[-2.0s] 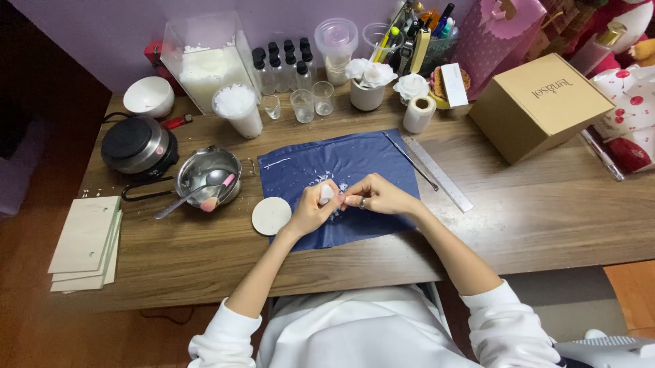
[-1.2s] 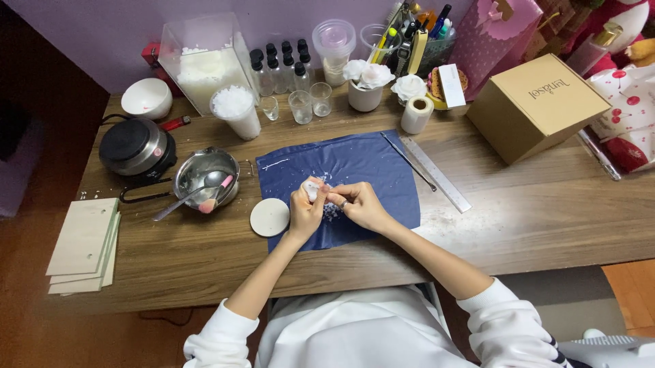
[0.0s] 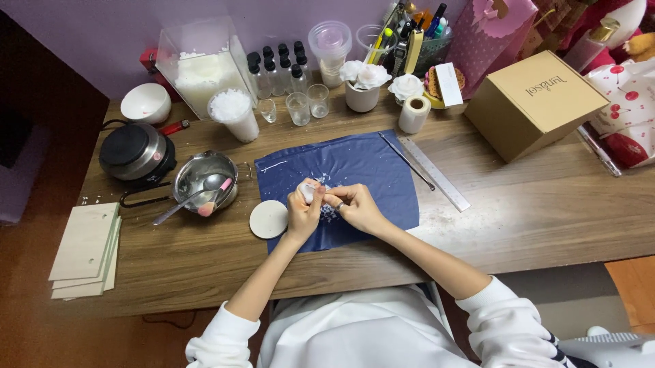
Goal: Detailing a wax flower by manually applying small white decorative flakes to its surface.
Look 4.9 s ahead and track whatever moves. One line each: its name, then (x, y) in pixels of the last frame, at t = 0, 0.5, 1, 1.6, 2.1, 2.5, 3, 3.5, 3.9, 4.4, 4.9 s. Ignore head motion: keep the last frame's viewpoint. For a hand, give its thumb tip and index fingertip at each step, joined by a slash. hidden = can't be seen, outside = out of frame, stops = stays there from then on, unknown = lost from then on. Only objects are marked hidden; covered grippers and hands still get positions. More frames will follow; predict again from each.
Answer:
left hand: (322, 181)/(319, 198) (328, 186)/(325, 198) (328, 189)/(323, 199) (334, 193)/(331, 204) (324, 185)/(321, 198) (327, 189)/(325, 205) (329, 188)/(327, 203) (321, 182)/(315, 200) (323, 180)/(320, 198) (321, 177)/(318, 183) (325, 179)/(321, 188)
right hand: (324, 196)/(318, 200) (329, 196)/(325, 203) (328, 198)/(324, 203) (333, 199)/(328, 204) (323, 198)/(318, 202) (328, 201)/(323, 204) (330, 198)/(326, 203) (321, 198)/(315, 200) (326, 193)/(320, 193) (337, 185)/(337, 188) (341, 189)/(347, 187)

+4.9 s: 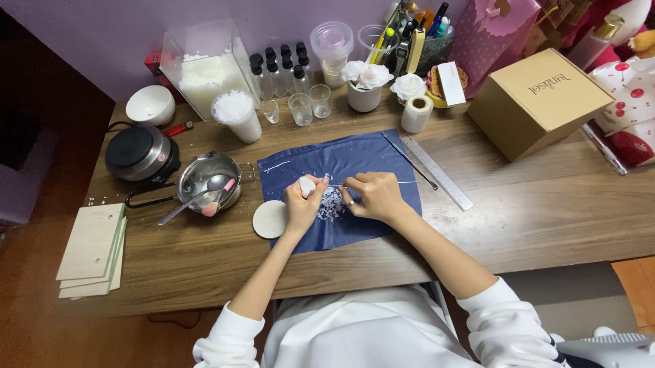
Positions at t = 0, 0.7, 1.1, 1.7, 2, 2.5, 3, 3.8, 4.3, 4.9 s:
small white wax flower: (306, 186) (309, 184) (318, 189) (320, 194) (314, 193) (320, 195) (310, 193) stops
left hand: (327, 180)/(323, 189) (326, 182)/(322, 188) (332, 189)/(331, 191) (336, 191)/(333, 197) (328, 186)/(326, 198) (336, 194)/(331, 206) (326, 188)/(323, 202) (324, 185)/(322, 202) (330, 189)/(327, 203) (324, 187)/(324, 203)
right hand: (343, 189)/(349, 188) (344, 181)/(350, 191) (334, 194)/(343, 210) (336, 199)/(340, 212) (330, 200)/(328, 207) (338, 205)/(336, 214) (326, 199)/(321, 205) (325, 199)/(319, 205) (332, 200)/(329, 208) (326, 201)/(321, 209)

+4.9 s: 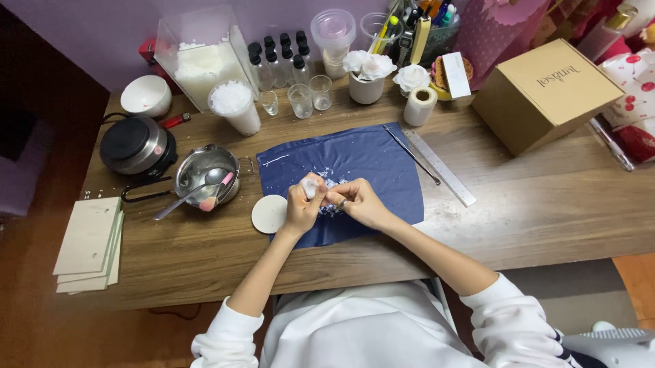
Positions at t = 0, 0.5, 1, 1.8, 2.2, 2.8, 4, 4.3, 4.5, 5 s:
thin metal needle tool: hidden hidden hidden hidden hidden hidden (330, 183) (333, 170) stops
left hand: (323, 180)/(323, 197) (323, 184)/(320, 197) (327, 182)/(326, 201) (332, 186)/(330, 203) (326, 184)/(320, 201) (331, 181)/(329, 203) (321, 176)/(323, 178) (305, 174)/(316, 180) (303, 168)/(314, 177) (312, 167)/(319, 175)
right hand: (325, 194)/(320, 203) (326, 197)/(322, 205) (329, 194)/(327, 204) (332, 194)/(330, 203) (327, 195)/(322, 202) (331, 191)/(329, 199) (333, 183)/(331, 187) (341, 172)/(340, 178) (337, 176)/(333, 172) (341, 171)/(337, 174)

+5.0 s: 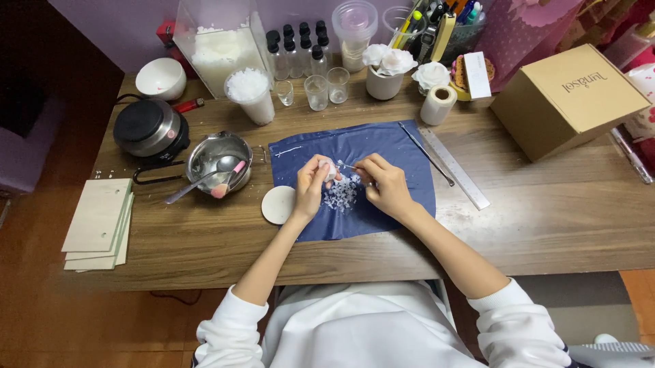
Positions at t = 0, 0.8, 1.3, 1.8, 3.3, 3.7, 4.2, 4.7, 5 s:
thin metal needle tool: (351, 167) (345, 165) (359, 174) (355, 172) (358, 169) (363, 175) stops
left hand: (329, 161)/(336, 170) (329, 166)/(333, 173) (347, 179)/(349, 179) (338, 165)/(340, 164) (350, 177)/(350, 179) (349, 176)/(348, 179) (350, 177)/(351, 181) (344, 171)/(347, 175) (348, 175)/(350, 179)

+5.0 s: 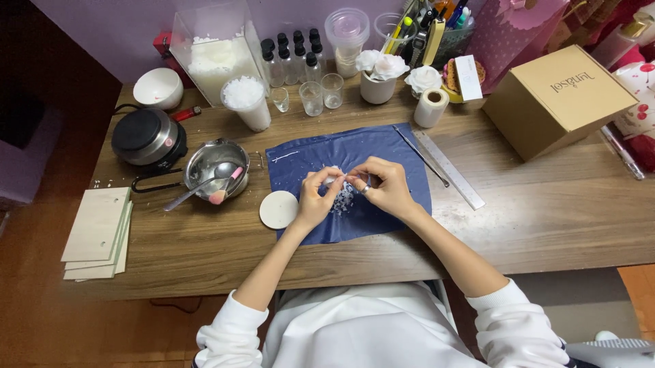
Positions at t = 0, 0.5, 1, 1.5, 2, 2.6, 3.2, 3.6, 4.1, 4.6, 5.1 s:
thin metal needle tool: (358, 176) (358, 181) (357, 176) (355, 176) (351, 173) (348, 179) (347, 179) (351, 180) (348, 187) (351, 188) hidden
left hand: (343, 177)/(345, 182) (346, 181)/(347, 186) (339, 176)/(343, 178) (336, 173)/(342, 169) (330, 170)/(339, 170) (343, 180)/(342, 163) (342, 177)/(336, 166) (345, 180)/(339, 185) (349, 182)/(346, 181) (350, 186)/(347, 192) (342, 178)/(339, 184)
right hand: (349, 177)/(350, 176) (347, 184)/(351, 181) (352, 174)/(352, 176) (354, 177)/(352, 175) (350, 173)/(353, 174) (349, 179)/(348, 181) (354, 185)/(347, 183) (352, 181)/(355, 188) (350, 183)/(346, 201) (348, 190)/(350, 204) (344, 186)/(342, 191)

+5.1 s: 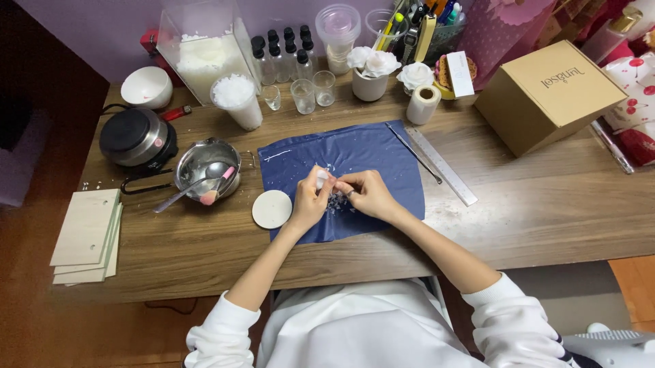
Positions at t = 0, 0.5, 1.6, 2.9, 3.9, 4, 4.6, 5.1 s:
right hand: (336, 184)/(334, 190) (331, 187)/(328, 193) (338, 189)/(328, 196) (330, 188)/(322, 194) (330, 186)/(327, 200) (337, 189)/(336, 203) (339, 188)/(340, 203) (330, 186)/(329, 198)

